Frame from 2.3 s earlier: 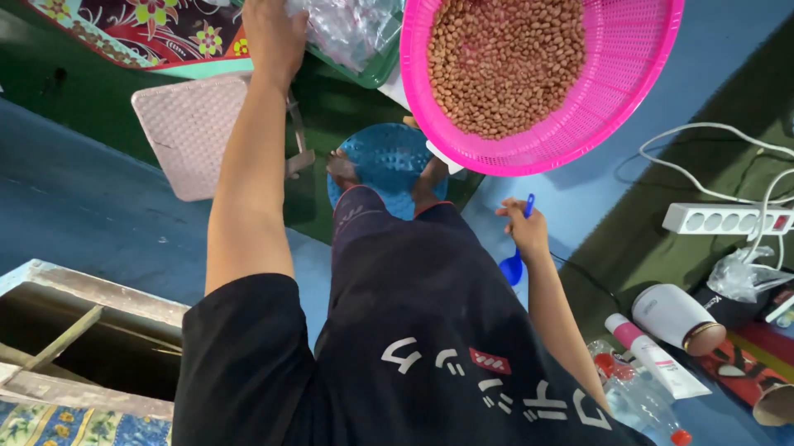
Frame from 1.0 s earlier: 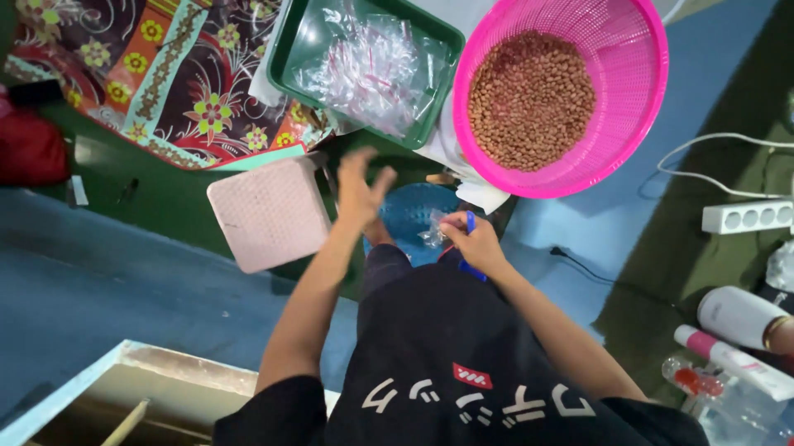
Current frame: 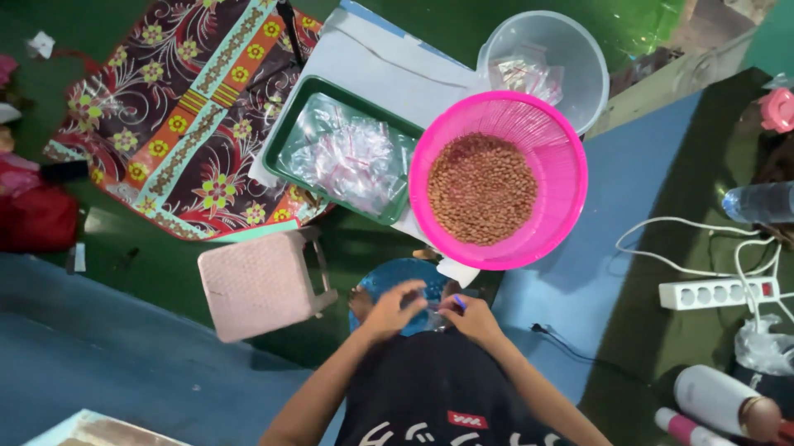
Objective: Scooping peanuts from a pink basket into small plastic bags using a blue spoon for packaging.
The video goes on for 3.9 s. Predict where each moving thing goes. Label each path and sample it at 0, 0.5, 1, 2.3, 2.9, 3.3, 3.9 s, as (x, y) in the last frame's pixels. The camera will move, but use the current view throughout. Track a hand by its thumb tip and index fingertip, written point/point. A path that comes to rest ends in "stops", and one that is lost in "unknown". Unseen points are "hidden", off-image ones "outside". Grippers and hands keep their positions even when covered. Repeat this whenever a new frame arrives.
blue plastic spoon: (460, 304) (501, 302) (507, 296) (450, 282) (556, 305) (543, 192) (521, 214)
small clear plastic bag: (433, 304) (467, 291) (469, 292) (435, 299) (468, 288) (457, 264) (449, 268)
left hand: (426, 301)/(425, 286) (455, 291)/(457, 288) (463, 295)/(460, 293) (427, 303)/(428, 295) (455, 309)/(447, 311) (453, 282)/(449, 277) (448, 282)/(443, 278)
right hand: (441, 313)/(442, 306) (470, 301)/(466, 293) (475, 306)/(474, 296) (438, 297)/(446, 294) (537, 286)/(517, 277) (558, 214)/(551, 190) (550, 226)/(533, 212)

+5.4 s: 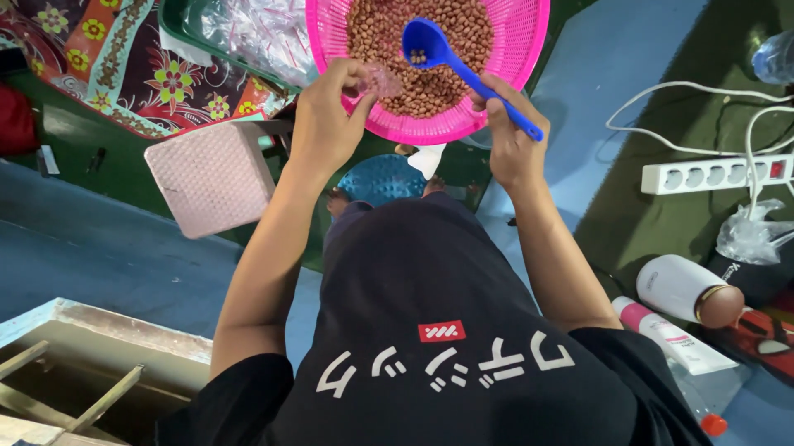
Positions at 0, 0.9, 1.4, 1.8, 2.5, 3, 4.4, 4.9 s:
blue plastic spoon: (466, 74) (438, 86) (483, 137) (454, 149) (449, 164) outside (458, 207) (378, 181)
small clear plastic bag: (378, 82) (384, 74) (404, 121) (420, 152) (417, 162) outside hidden hidden
small clear plastic bag: hidden hidden hidden hidden hidden hidden (277, 43) (348, 194)
left hand: (374, 95)/(365, 79) (382, 86)/(365, 75) (414, 128)/(408, 127) (414, 154)/(416, 148) (424, 162)/(419, 168) (397, 167)/(402, 145) (270, 43)/(278, 55) (342, 195)/(346, 196)
right hand: (492, 101)/(487, 78) (464, 145)/(460, 118) (436, 148)/(464, 99) (427, 156)/(427, 134) (431, 165)/(432, 164) outside (437, 211)/(435, 200) (351, 209)/(341, 159)

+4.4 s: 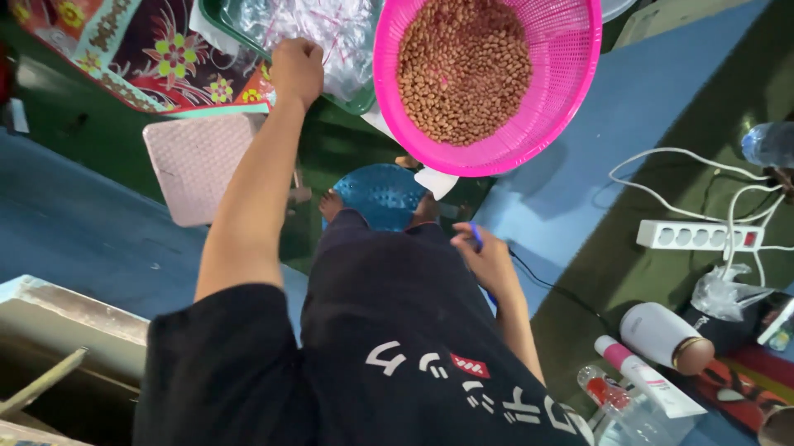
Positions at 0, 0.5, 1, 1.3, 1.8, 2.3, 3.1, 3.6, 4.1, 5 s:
blue plastic spoon: (478, 240) (417, 209) (469, 192) (531, 194) (556, 204) (499, 195) (536, 212) (487, 125) (506, 127) (538, 137)
small clear plastic bag: (320, 52) (380, 215) (438, 214) (487, 207) (509, 191) (449, 189) (447, 203) (419, 185) (422, 166) (442, 132)
left hand: (314, 51)/(319, 63) (368, 213)/(371, 214) (436, 219)/(438, 221) (490, 200)/(490, 197) (507, 199)/(501, 194) (459, 205)/(447, 209) (431, 220)/(445, 214) (420, 194)/(417, 190) (427, 175)/(417, 174) (438, 136)/(437, 135)
right hand: (457, 241)/(455, 229) (387, 233)/(384, 183) (434, 214)/(432, 206) (496, 212)/(495, 213) (510, 207)/(519, 201) (459, 198)/(458, 203) (511, 180)/(510, 185) (497, 155)/(498, 138) (531, 147)/(520, 132) (574, 171)/(567, 152)

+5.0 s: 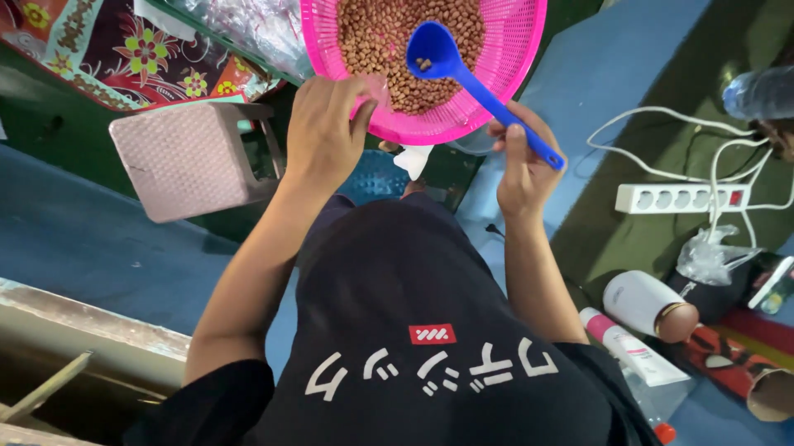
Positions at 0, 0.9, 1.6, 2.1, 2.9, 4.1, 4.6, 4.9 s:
blue plastic spoon: (478, 90) (510, 152) (450, 161) (457, 164) (761, 99) (452, 283) (435, 295) (430, 283)
small clear plastic bag: (373, 92) (387, 132) (414, 173) (423, 161) outside hidden hidden hidden
left hand: (371, 98)/(367, 95) (396, 134)/(387, 133) (411, 174)/(410, 170) (429, 165)/(419, 167) (360, 198)/(360, 185) unknown
right hand: (516, 124)/(510, 105) (471, 151)/(484, 124) (421, 172)/(417, 164) (427, 165)/(429, 161) (790, 86)/outside (433, 283)/(438, 295) (416, 291)/(419, 302) (411, 278)/(412, 286)

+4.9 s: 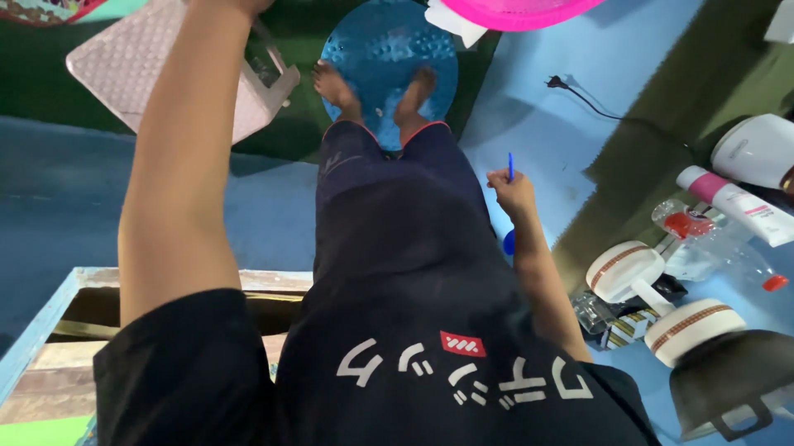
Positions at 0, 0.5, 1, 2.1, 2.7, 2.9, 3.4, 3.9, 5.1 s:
blue plastic spoon: (511, 176) (492, 195) (430, 178) (379, 152) (386, 153) (384, 158) (445, 85) (457, 115) (514, 93)
small clear plastic bag: hidden hidden (402, 126) (402, 126) (400, 126) (392, 132) (436, 81) (425, 103) (470, 108)
right hand: (490, 175)/(490, 182) (484, 168)/(479, 170) (420, 178)/(417, 180) (391, 121)/(390, 124) (397, 120)/(391, 131) (398, 126)/(393, 135) (442, 78)/(439, 79) (433, 105)/(431, 106) (480, 110)/(476, 106)

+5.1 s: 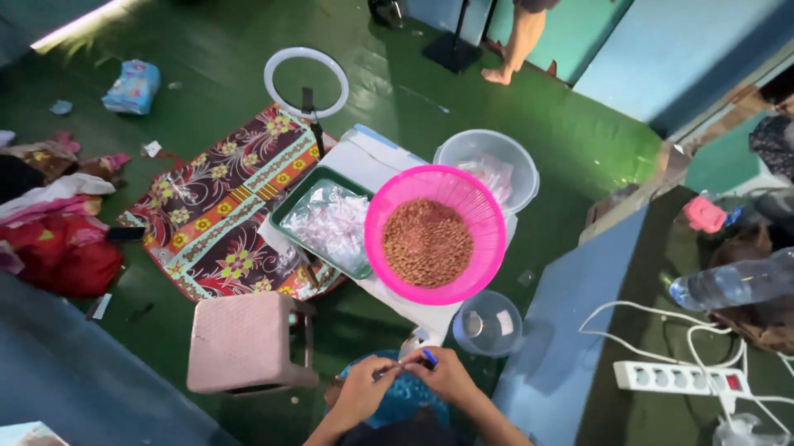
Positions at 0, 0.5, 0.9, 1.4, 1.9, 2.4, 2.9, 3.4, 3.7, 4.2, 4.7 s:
blue plastic spoon: (431, 359) (451, 381) (422, 355) (398, 356) (436, 337) (515, 285) (448, 275) (456, 272) (444, 283) (447, 282) (451, 280)
small clear plastic bag: (402, 364) (417, 363) (385, 349) (363, 334) (406, 332) (436, 307) (382, 276) (389, 267) stops
left hand: (399, 369)/(400, 371) (418, 377)/(407, 383) (399, 365)/(390, 362) (371, 360)/(366, 353) (400, 336)/(404, 336) (424, 309)/(424, 319) (381, 286)/(382, 283) (384, 272)/(384, 273) stops
right hand: (407, 364)/(404, 361) (415, 371)/(421, 372) (396, 356)/(395, 353) (366, 347)/(372, 338) (416, 335)/(421, 334) (503, 276)/(494, 279) (459, 289)/(455, 279) (473, 283)/(469, 277) (454, 298)/(452, 289) (464, 291)/(460, 284) (463, 294)/(461, 286)

